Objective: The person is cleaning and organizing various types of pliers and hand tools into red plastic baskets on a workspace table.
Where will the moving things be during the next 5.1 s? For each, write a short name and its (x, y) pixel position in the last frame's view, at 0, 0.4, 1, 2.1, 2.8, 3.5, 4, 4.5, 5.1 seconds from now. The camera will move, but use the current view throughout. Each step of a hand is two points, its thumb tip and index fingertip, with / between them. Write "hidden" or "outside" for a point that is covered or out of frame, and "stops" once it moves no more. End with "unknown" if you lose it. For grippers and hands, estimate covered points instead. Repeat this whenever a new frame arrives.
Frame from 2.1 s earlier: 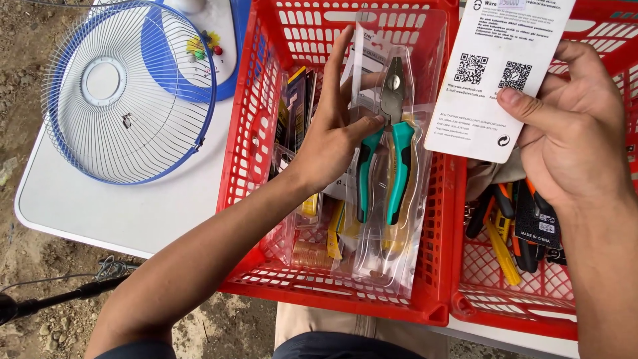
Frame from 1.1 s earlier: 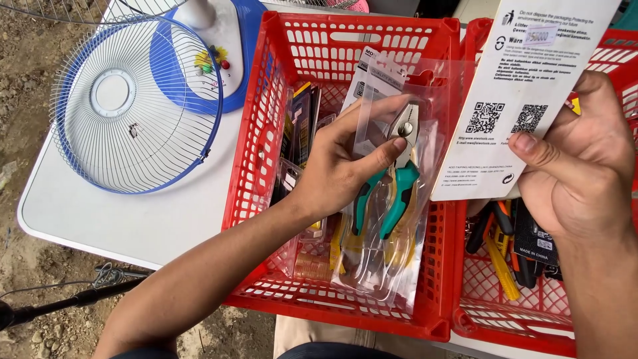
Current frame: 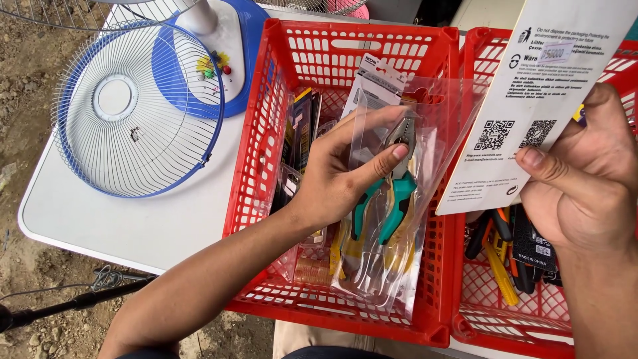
green-handled pliers: (391, 177) (376, 182) (391, 170) (389, 186) (386, 184) (384, 186) (384, 189) (381, 189) (378, 201)
clear plastic blister shell: (396, 182) (380, 195) (388, 183) (391, 193) (389, 191) (384, 196) (383, 198) (379, 200) (374, 214)
AIWO pliers backing card: (530, 90) (476, 84) (465, 54) (470, 49) (467, 52) (447, 63) (455, 66) (442, 76) (449, 86)
left hand: (400, 151)/(403, 111) (394, 137)/(401, 100) (386, 118)/(401, 90) (393, 131)/(414, 111) (387, 129)/(406, 107) (387, 130)/(401, 118) (386, 132)/(399, 116) (385, 128)/(400, 128) (392, 133)/(409, 128)
right hand: (527, 153)/(566, 96) (464, 172)/(500, 120) (453, 112)/(496, 70) (482, 55)/(510, 10) (476, 59)/(521, 8) (445, 92)/(458, 52) (446, 100)/(448, 56) (459, 75)/(491, 16) (479, 63)/(540, 9)

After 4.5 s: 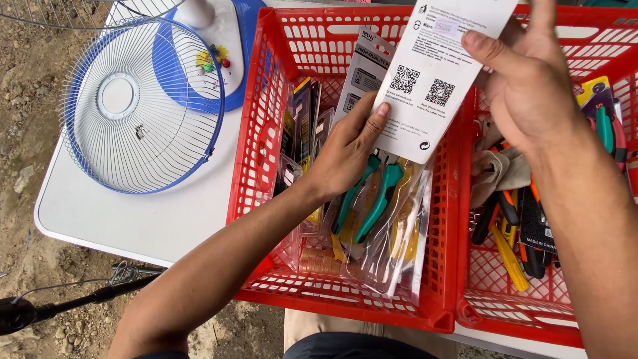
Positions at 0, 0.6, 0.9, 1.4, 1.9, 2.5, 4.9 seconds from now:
green-handled pliers: (382, 175) (380, 187) (367, 201) hidden hidden hidden (372, 137)
clear plastic blister shell: (381, 186) (376, 201) (367, 211) hidden hidden hidden (377, 152)
AIWO pliers backing card: (442, 55) (450, 65) (435, 81) (394, 132) (386, 128) (426, 102) (379, 158)
left hand: (384, 111)/(400, 111) (391, 117)/(409, 111) (384, 110)/(401, 115) (369, 95)/(390, 103) (361, 82)/(383, 80) (400, 142)/(398, 85) (350, 110)/(350, 112)
right hand: (459, 52)/outside (481, 38)/outside (484, 41)/outside (430, 81)/(470, 43) (406, 104)/(440, 23) (479, 46)/(535, 4) (387, 153)/(373, 123)

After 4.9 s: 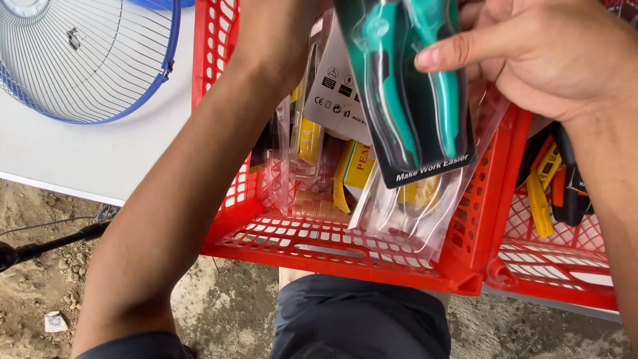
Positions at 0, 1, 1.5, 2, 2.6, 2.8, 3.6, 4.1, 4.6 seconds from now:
green-handled pliers: (404, 35) outside outside outside outside outside (480, 60) (151, 58) (226, 74)
clear plastic blister shell: (409, 60) (395, 20) outside outside outside outside (473, 80) (157, 54) (228, 71)
AIWO pliers backing card: (411, 70) (398, 29) outside outside outside outside (471, 70) (155, 43) (225, 71)
left hand: outside outside outside outside outside outside (239, 85)/(235, 54) (152, 96)/(147, 43) (226, 89)/(211, 46)
right hand: (424, 61)/(405, 13) (429, 32)/outside outside (457, 30)/outside outside outside (507, 141)/(520, 37) (259, 177)/(310, 72) (299, 184)/(322, 117)

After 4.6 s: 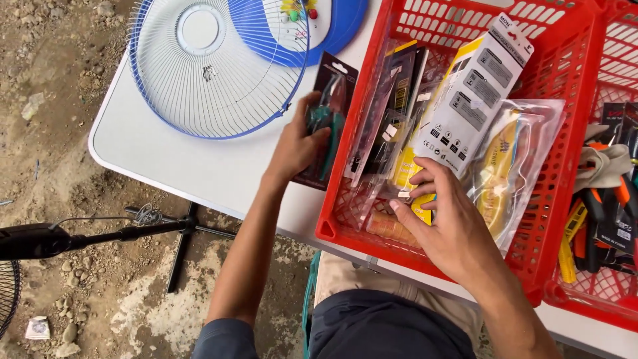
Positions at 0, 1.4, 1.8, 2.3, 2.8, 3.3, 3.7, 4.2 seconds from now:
clear plastic blister shell: (506, 170) (514, 165) (476, 125) (492, 133) (504, 93) (504, 105) (496, 113) (516, 119)
left hand: (325, 130)/(321, 99) (471, 167)/(468, 129) (461, 114)/(469, 113) (484, 114)/(478, 113) (497, 77)/(502, 67) (504, 93)/(503, 72) (503, 96)/(500, 75) (524, 82)/(508, 76)
right hand: (396, 207)/(416, 162) (493, 212)/(527, 185) (516, 221)/(519, 194) (578, 238)/(586, 220) (624, 234)/(630, 224) (570, 235)/(599, 199) outside outside

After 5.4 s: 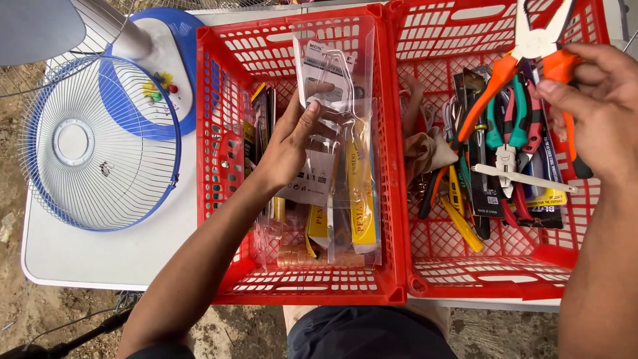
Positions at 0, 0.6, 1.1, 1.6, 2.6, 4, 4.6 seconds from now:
clear plastic blister shell: (337, 125) (371, 128) (373, 116) (375, 123) (354, 127) (364, 134) (341, 124)
orange-handled pliers: (533, 62) (401, 114) (411, 124) (444, 98) (370, 136) (375, 130) (484, 67)
left hand: (314, 104)/(330, 92) (358, 150)/(360, 102) (372, 158)/(364, 101) (357, 154)/(352, 94) (365, 165)/(356, 135) (358, 157)/(340, 105) (334, 135)/(338, 92)
right hand: (544, 85)/(563, 46) (422, 135)/(434, 99) (368, 182)/(418, 112) (422, 157)/(461, 88) (369, 183)/(394, 129) (400, 197)/(415, 132) (483, 110)/(510, 75)

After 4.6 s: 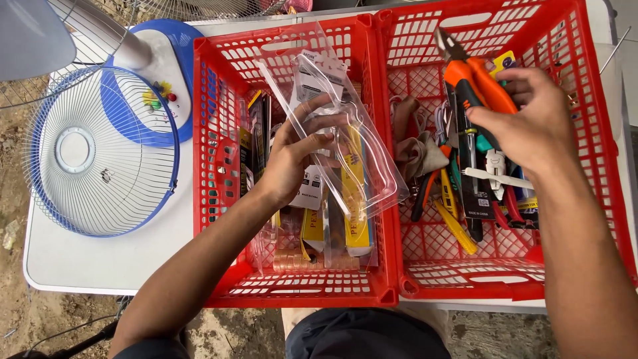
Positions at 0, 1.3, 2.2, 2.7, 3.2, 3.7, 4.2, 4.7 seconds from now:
clear plastic blister shell: (332, 130) (339, 133) (326, 125) (337, 130) (338, 130) (344, 129) (339, 130) (341, 141)
orange-handled pliers: (466, 73) (415, 116) stops
green-handled pliers: (488, 143) (542, 56) (353, 143) (373, 129) (369, 136) (339, 119) (330, 123) (328, 129)
left hand: (325, 140)/(329, 98) (329, 145)/(339, 106) (336, 135)/(328, 104) (339, 132)/(334, 106) (335, 130)/(327, 97) (329, 133)/(318, 104) (336, 142)/(312, 133) (339, 136)/(346, 130)
right hand: (471, 114)/(497, 80) (589, 49)/(611, 40) (384, 181)/(398, 147) (453, 137)/(413, 134) (434, 176)/(409, 154) (389, 175)/(382, 143) (374, 186)/(364, 150) (424, 149)/(404, 120)

